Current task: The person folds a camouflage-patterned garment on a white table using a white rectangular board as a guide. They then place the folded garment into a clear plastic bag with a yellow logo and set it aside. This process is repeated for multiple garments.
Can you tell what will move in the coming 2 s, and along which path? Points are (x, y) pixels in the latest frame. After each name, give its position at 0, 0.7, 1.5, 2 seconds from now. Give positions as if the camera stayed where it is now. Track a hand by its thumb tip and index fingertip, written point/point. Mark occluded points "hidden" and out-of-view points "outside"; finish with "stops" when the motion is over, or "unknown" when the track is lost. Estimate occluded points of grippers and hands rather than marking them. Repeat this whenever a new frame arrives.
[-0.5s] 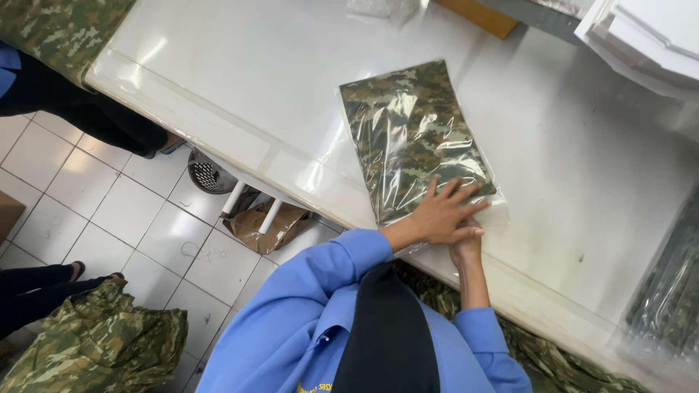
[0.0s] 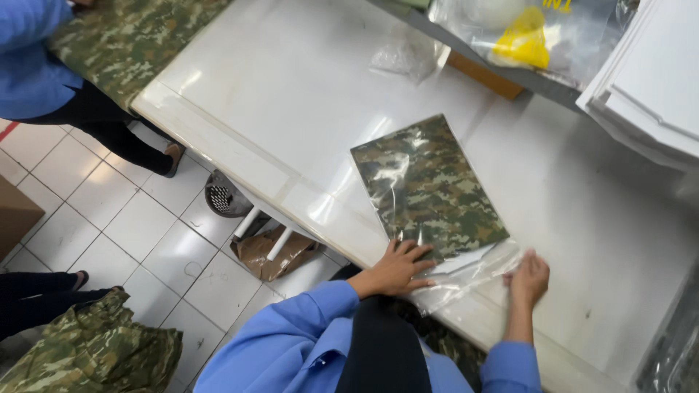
camouflage garment in clear plastic bag: (433, 204) (430, 142) (390, 169) (397, 179)
left hand: (431, 290)/(437, 269) (409, 149)/(421, 151) (352, 165)/(352, 149) (339, 153)/(335, 141)
right hand: (533, 253)/(531, 261) (506, 155)/(504, 162) (412, 196)/(422, 180) (466, 230)/(468, 231)

